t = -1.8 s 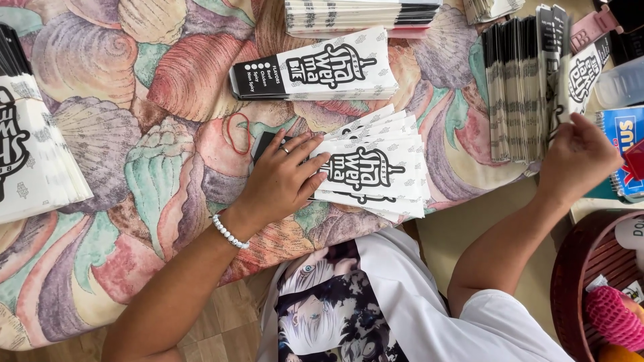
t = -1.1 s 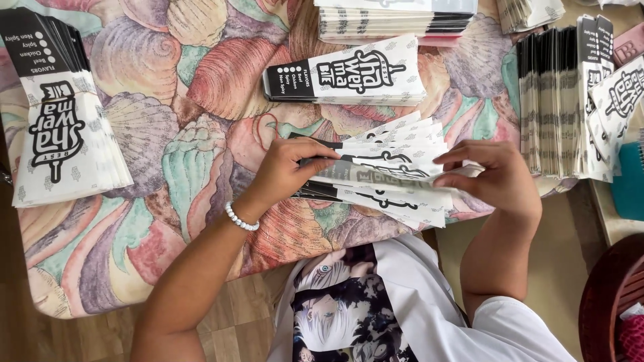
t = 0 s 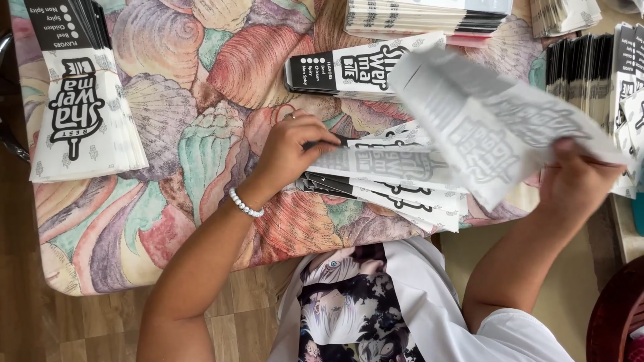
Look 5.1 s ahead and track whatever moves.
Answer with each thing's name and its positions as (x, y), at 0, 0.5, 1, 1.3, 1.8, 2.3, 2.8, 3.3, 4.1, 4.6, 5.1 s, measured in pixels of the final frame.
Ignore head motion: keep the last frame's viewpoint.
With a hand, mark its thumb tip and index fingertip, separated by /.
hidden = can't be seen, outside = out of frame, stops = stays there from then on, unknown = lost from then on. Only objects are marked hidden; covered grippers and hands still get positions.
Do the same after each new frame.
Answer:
black-and-white shawarma wrapper sheets: (493, 131) (430, 183) (505, 129) (428, 173) (409, 161) (409, 161) (409, 161) (409, 161) hidden hidden hidden
black-and-white shawarma wrapper sheets: outside outside outside outside outside outside outside (545, 108) (420, 167) (416, 163) (498, 134)
left hand: (335, 149)/(338, 144) (348, 167)/(356, 140) (335, 155)/(339, 151) (320, 162)/(346, 133) (374, 194)/(394, 156) (344, 196)/(377, 158) (374, 198)/(391, 157) (341, 152)/(327, 92) (336, 149)/(334, 132) (335, 149)/(329, 122) (333, 165)/(339, 163)
right hand: (556, 143)/(569, 130) (496, 172)/(523, 162) (571, 146)/(592, 143) (496, 162)/(509, 150) (533, 165)/(541, 139) (609, 127)/outside (607, 118)/(616, 114) (556, 140)/(600, 148) (532, 184)/(469, 138) (465, 143)/(472, 133) (581, 144)/(599, 137)

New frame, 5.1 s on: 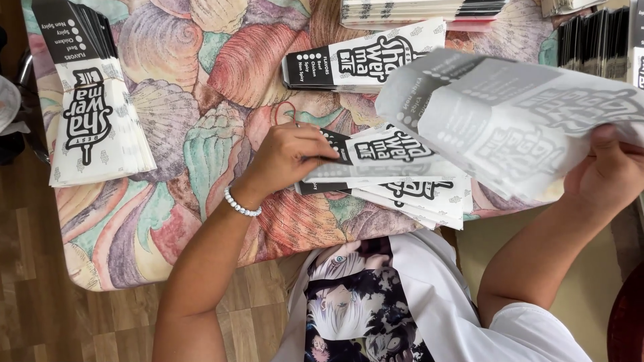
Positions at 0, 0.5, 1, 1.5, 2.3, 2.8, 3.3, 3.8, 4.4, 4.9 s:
black-and-white shawarma wrapper sheets: (503, 121) (436, 156) (421, 163) (402, 167) (402, 167) (402, 167) hidden hidden hidden hidden
black-and-white shawarma wrapper sheets: hidden hidden hidden outside outside outside (403, 168) (408, 156) (416, 153) (516, 112)
left hand: (332, 160)/(337, 158) (334, 156)/(343, 143) (320, 178)/(323, 156) (366, 186)/(382, 149) (368, 186)/(384, 149) (373, 191)/(371, 143) (344, 166)/(347, 129) (335, 137)/(335, 125) (339, 146)/(327, 122) (333, 149)/(341, 142)
right hand: (596, 127)/(616, 119) (514, 135)/(521, 119) (483, 169)/(468, 153) (598, 130)/(634, 130) (612, 126)/(630, 121) outside (480, 183)/(513, 169) (462, 160)/(478, 128) (468, 131)/(481, 130) (583, 122)/(600, 111)

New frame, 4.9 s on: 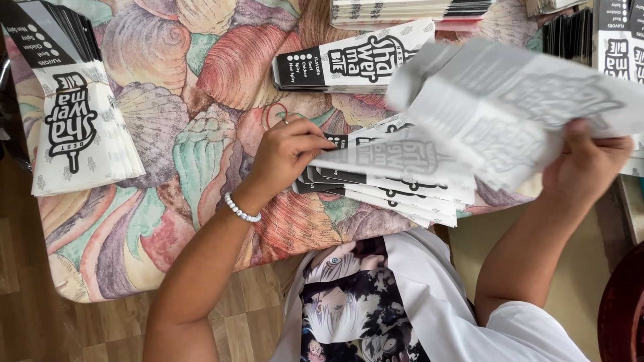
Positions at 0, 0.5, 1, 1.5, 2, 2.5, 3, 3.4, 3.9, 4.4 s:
black-and-white shawarma wrapper sheets: (503, 111) (429, 156) (524, 95) (431, 165) (431, 170) (440, 181) (440, 181) (440, 181) hidden hidden
black-and-white shawarma wrapper sheets: (619, 55) (619, 55) (619, 55) (619, 55) (619, 55) (619, 55) (637, 80) (470, 78) (419, 156) (426, 141)
left hand: (324, 151)/(332, 143) (344, 164)/(331, 105) (331, 146)/(338, 145) (300, 135)/(320, 147) (404, 162)/(402, 120) (401, 221)/(403, 139) (393, 214)/(396, 140) (371, 154)/(353, 105) (353, 141)/(354, 135) (338, 133)/(329, 123)
right hand: (567, 120)/(583, 108) (502, 137)/(515, 137) (594, 113)/(603, 104) (479, 147)/(479, 137) (466, 198)/(443, 168) (568, 137)/(633, 116) outside (535, 104)/(552, 98) (535, 179)/(501, 115) (481, 130)/(490, 116)

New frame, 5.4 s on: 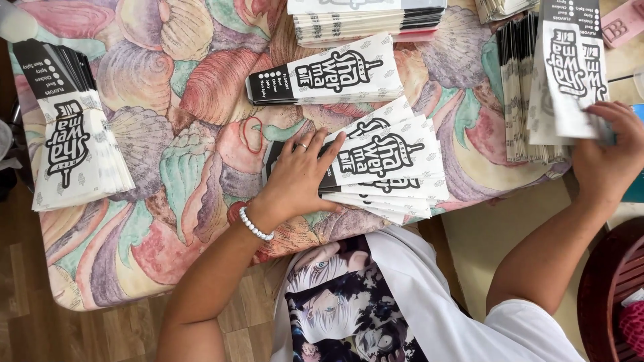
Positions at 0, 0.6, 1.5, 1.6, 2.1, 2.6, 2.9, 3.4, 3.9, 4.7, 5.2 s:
fanned pile of shawarma wrappers: (367, 166) (367, 166) (355, 167) (357, 166) (361, 89) (349, 93) (350, 91) (297, 29) (300, 32) (304, 18) (308, 24)
black-and-white shawarma wrapper sheets: (572, 60) (548, 68) stops
left hand: (340, 213)/(343, 137) (333, 205)/(345, 136) (324, 195)/(330, 133) (325, 193)/(332, 135) (303, 145)/(286, 29) (286, 121)/(288, 50) (289, 124)/(285, 78) (308, 36)/outside (254, 40)/outside (322, 7)/outside (329, 14)/outside
right hand: (586, 120)/(590, 108) (347, 153)/(327, 102) (338, 161)/(337, 145) (342, 162)/(338, 147) (327, 82)/(321, 64) (316, 83)/(306, 60) (319, 83)/(293, 45) (299, 14)/outside (318, 12)/outside outside unknown

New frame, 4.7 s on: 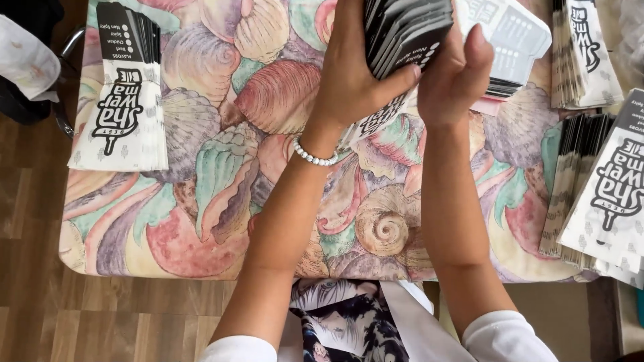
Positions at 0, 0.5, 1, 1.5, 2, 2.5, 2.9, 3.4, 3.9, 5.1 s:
fanned pile of shawarma wrappers: (394, 65) (395, 72) (395, 72) (397, 73) (384, 84) (381, 80) (385, 83) (389, 78) (387, 82) (376, 67)
left hand: (419, 64)/outside (423, 72)/outside (415, 76)/outside (411, 80)/(349, 6) (390, 90)/(339, 23) (386, 76)/(361, 58) (388, 103)/(345, 37) (391, 102)/(345, 35) (400, 105)/(343, 30) (387, 88)/(345, 42)

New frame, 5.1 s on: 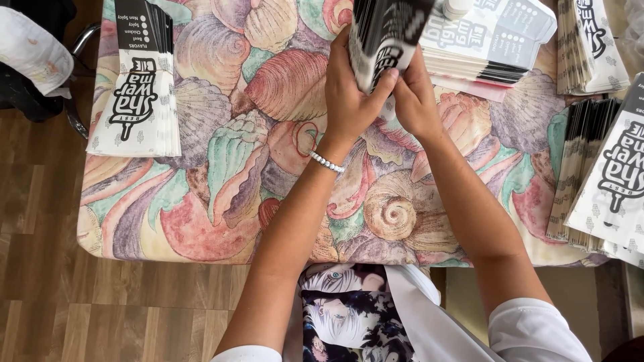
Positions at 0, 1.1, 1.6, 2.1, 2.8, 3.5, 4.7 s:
fanned pile of shawarma wrappers: (382, 50) (417, 128) (415, 130) (417, 128) (413, 134) (412, 133) (417, 132)
left hand: (393, 70)/(352, 26) (358, 147)/(368, 119) (358, 150)/(368, 119) (384, 146)/(409, 102) (377, 138)/(389, 135) (371, 136)/(380, 114) (363, 151)/(370, 128)
right hand: (390, 67)/(382, 45) (431, 168)/(409, 93) (429, 168)/(406, 96) (428, 167)/(410, 100) (410, 122)/(410, 108) (394, 150)/(397, 121) (426, 168)/(413, 99)

